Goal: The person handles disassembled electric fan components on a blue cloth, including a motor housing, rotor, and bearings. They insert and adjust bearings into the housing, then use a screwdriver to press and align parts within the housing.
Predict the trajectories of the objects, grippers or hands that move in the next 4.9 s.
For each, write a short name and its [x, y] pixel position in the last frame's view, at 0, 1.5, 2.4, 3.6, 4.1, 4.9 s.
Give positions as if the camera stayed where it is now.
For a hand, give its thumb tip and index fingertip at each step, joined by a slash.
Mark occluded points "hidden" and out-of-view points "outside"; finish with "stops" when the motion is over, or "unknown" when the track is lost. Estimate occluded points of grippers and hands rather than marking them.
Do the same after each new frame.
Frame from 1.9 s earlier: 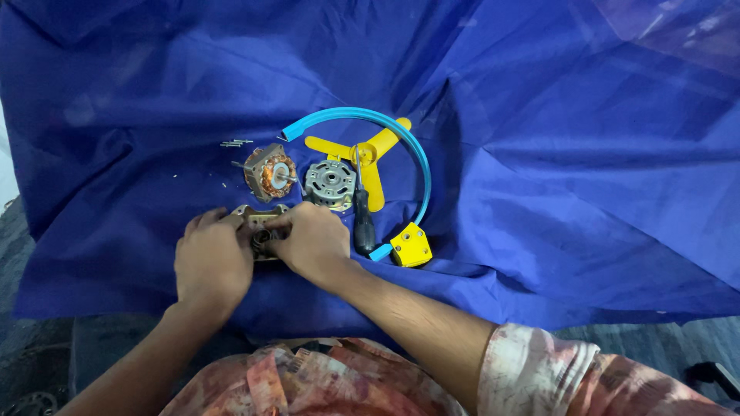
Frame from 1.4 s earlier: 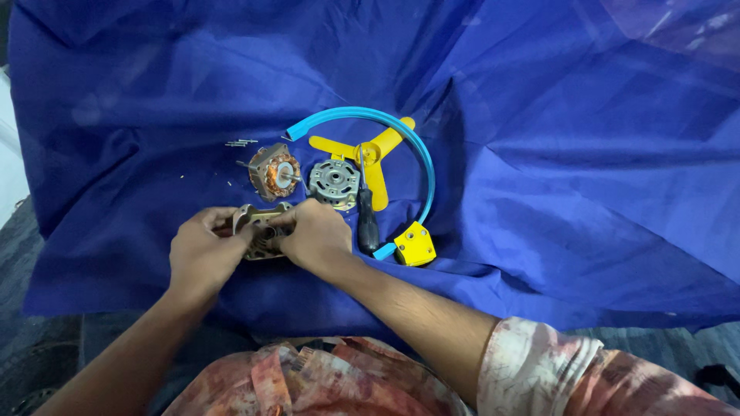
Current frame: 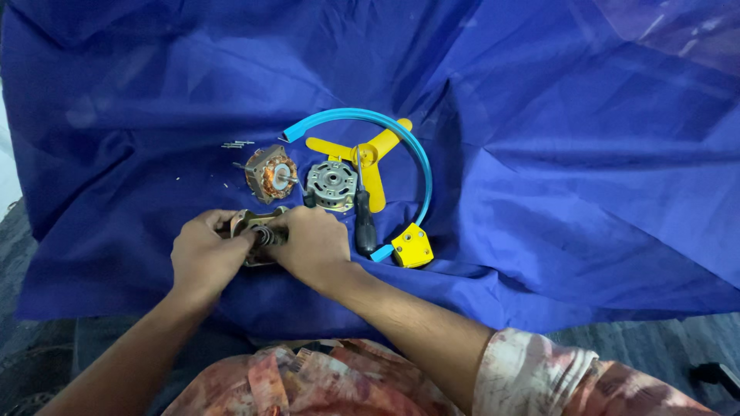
brass-colored motor housing cover: [261, 236] [269, 232] [285, 128] [297, 140] [295, 141] [288, 148]
stepped silver bearing cap ring: [264, 236] [271, 230] [291, 129] hidden hidden [336, 142]
left hand: [250, 235]/[242, 220] [264, 226]/[260, 224] [265, 113]/[279, 110] [272, 132]/[295, 127] [271, 138]/[292, 131] [283, 150]/[288, 143]
right hand: [266, 248]/[267, 228] [275, 249]/[277, 224] [297, 158]/[306, 133] [315, 156]/[325, 145] [311, 138]/[315, 141] [305, 142]/[307, 134]

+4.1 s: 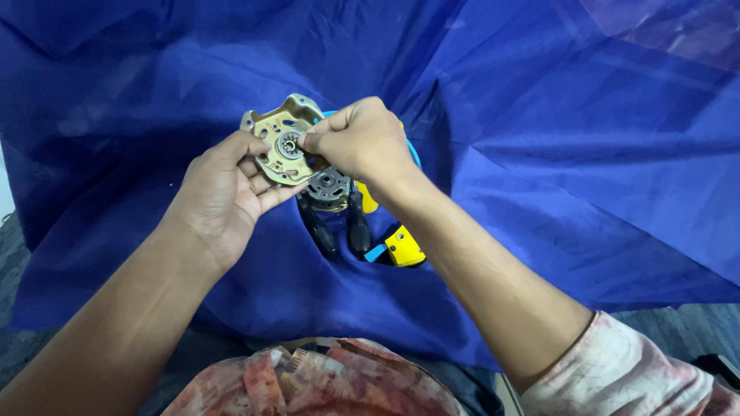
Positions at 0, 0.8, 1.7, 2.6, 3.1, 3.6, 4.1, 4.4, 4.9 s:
brass-colored motor housing cover: [286, 141] [279, 148] [276, 140] [271, 142] [272, 141] [268, 138] [269, 145] [272, 143] [268, 137]
left hand: [261, 138]/[283, 132] [273, 150]/[279, 143] [271, 148]/[276, 140] [275, 155]/[278, 138] [280, 143]/[284, 139] [274, 135]/[282, 137] [275, 142]/[282, 141] [264, 134]/[277, 135] [276, 136]/[276, 131]
right hand: [301, 137]/[306, 141] [295, 142]/[296, 134] [285, 146]/[288, 130] [283, 154]/[281, 127] [288, 155]/[279, 128] [283, 155]/[278, 130] [282, 161]/[282, 138] [283, 161]/[286, 136] [281, 157]/[289, 123]

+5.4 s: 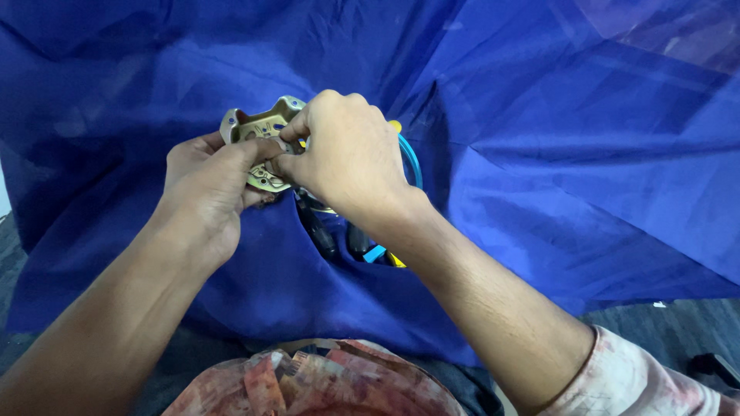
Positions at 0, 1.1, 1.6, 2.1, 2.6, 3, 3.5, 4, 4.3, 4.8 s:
brass-colored motor housing cover: [266, 143] [272, 132] [277, 132] [272, 131] [267, 140] [266, 150] [275, 150] [274, 150] [267, 144] [271, 144]
stepped silver bearing cap ring: hidden hidden hidden [344, 111] [337, 119] [327, 120] [309, 131] [302, 129] [285, 123] [284, 136]
dark slotted bearing retainer washer: hidden [280, 136] [281, 139] [269, 138] [266, 145] [266, 156] [278, 156] [278, 157] [271, 156] hidden
left hand: [275, 143]/[275, 139] [274, 133]/[274, 133] [250, 103]/[274, 118] [233, 105]/[256, 117] [228, 119]/[251, 125] [226, 134]/[248, 136] [234, 130]/[263, 135] [226, 130]/[263, 135] [213, 129]/[255, 132] [221, 132]/[259, 130]
right hand: [279, 161]/[289, 135] [278, 155]/[292, 123] [279, 155]/[294, 122] [317, 97]/[320, 99] [328, 121]/[327, 93] [322, 125]/[317, 99] [299, 146]/[300, 116] [292, 134]/[298, 111] [269, 141]/[279, 107] [270, 149]/[286, 114]

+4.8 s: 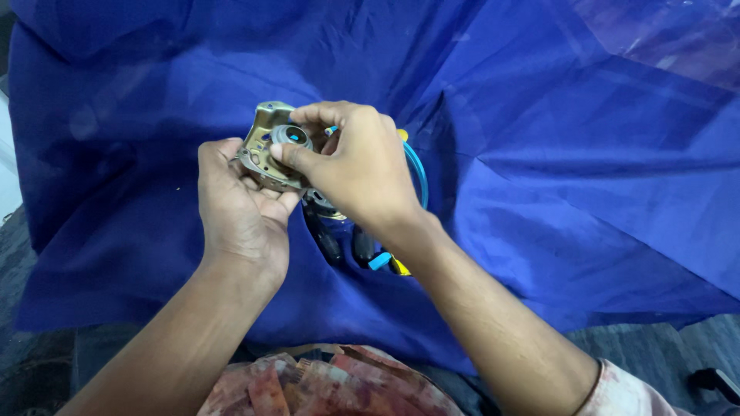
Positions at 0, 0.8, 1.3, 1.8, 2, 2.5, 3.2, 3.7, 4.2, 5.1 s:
brass-colored motor housing cover: [277, 148] [293, 145] [297, 141] [296, 140] [295, 138] [281, 140] [289, 111] [292, 108] [301, 121] [293, 112]
stepped silver bearing cap ring: [291, 141] [299, 146] [300, 148] [300, 147] [302, 148] [292, 144] [290, 117] [292, 112] [299, 128] [292, 119]
left hand: [229, 135]/[266, 133] [246, 140]/[277, 136] [251, 139]/[275, 137] [265, 141]/[285, 133] [298, 149]/[290, 134] [289, 143]/[273, 138] [285, 114]/[257, 99] [292, 109]/[261, 96] [292, 120]/[279, 112] [284, 118]/[266, 104]
right hand: [277, 153]/[293, 119] [283, 159]/[296, 125] [288, 159]/[300, 124] [290, 159]/[298, 124] [293, 154]/[298, 122] [296, 158]/[305, 100] [305, 108]/[293, 106] [314, 105]/[298, 102] [316, 120]/[303, 116] [307, 107]/[294, 110]

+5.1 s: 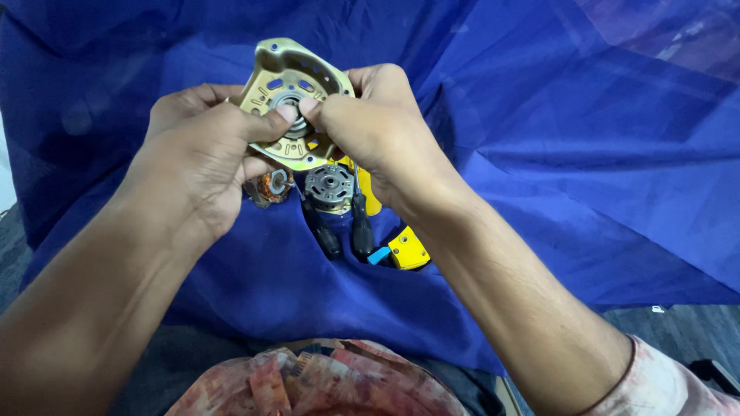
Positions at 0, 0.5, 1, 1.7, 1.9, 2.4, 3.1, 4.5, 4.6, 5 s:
brass-colored motor housing cover: [293, 105] [295, 116] [291, 85] [289, 66] [291, 63] [292, 58] [290, 62] [288, 66] [291, 66] [294, 69]
stepped silver bearing cap ring: [291, 112] [295, 123] [296, 92] [290, 75] [291, 70] [292, 63] [289, 68] [289, 70] [291, 72] [295, 75]
dark slotted bearing retainer washer: hidden hidden [296, 90] [289, 71] [288, 65] [287, 55] [289, 58] [290, 66] [292, 67] [296, 69]
left hand: [283, 111]/[265, 97] [292, 114]/[273, 109] [286, 104]/[281, 66] [279, 82]/[276, 36] [285, 81]/[280, 32] [273, 58]/[283, 25] [281, 60]/[278, 45] [264, 52]/[282, 53] [263, 54]/[280, 55] [276, 57]/[292, 53]
right hand: [306, 100]/[293, 103] [317, 112]/[306, 116] [315, 82]/[306, 81] [306, 60]/[298, 67] [303, 61]/[301, 70] [298, 53]/[303, 50] [307, 43]/[293, 45] [305, 37]/[300, 46] [307, 39]/[298, 45] [313, 44]/[302, 44]

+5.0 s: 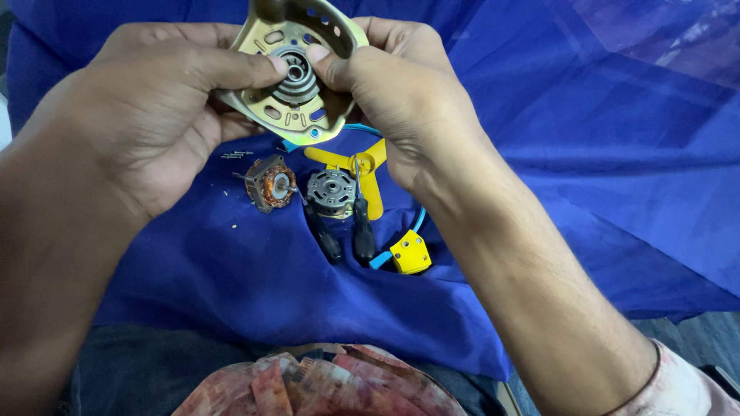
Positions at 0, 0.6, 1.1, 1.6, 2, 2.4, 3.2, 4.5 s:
brass-colored motor housing cover: [293, 70] [295, 79] [290, 73] [286, 95] [283, 100] [291, 54] [283, 67] [294, 89]
stepped silver bearing cap ring: [294, 76] [296, 93] [288, 89] [288, 110] [284, 113] [288, 64] [285, 66] [349, 33]
dark slotted bearing retainer washer: [295, 70] [297, 87] hidden hidden hidden hidden hidden [293, 102]
left hand: [275, 59]/[291, 54] [278, 79]/[284, 82] [275, 72]/[284, 72] [273, 96]/[279, 91] [265, 91]/[271, 95] [268, 48]/[280, 44] [248, 6]/[273, 14] [271, 75]/[280, 81]
right hand: [312, 46]/[301, 46] [310, 68]/[299, 48] [297, 78]/[300, 35] [301, 98]/[294, 65] [300, 100]/[302, 71] [304, 51]/[329, 10] [302, 61]/[308, 18] [377, 7]/[361, 18]

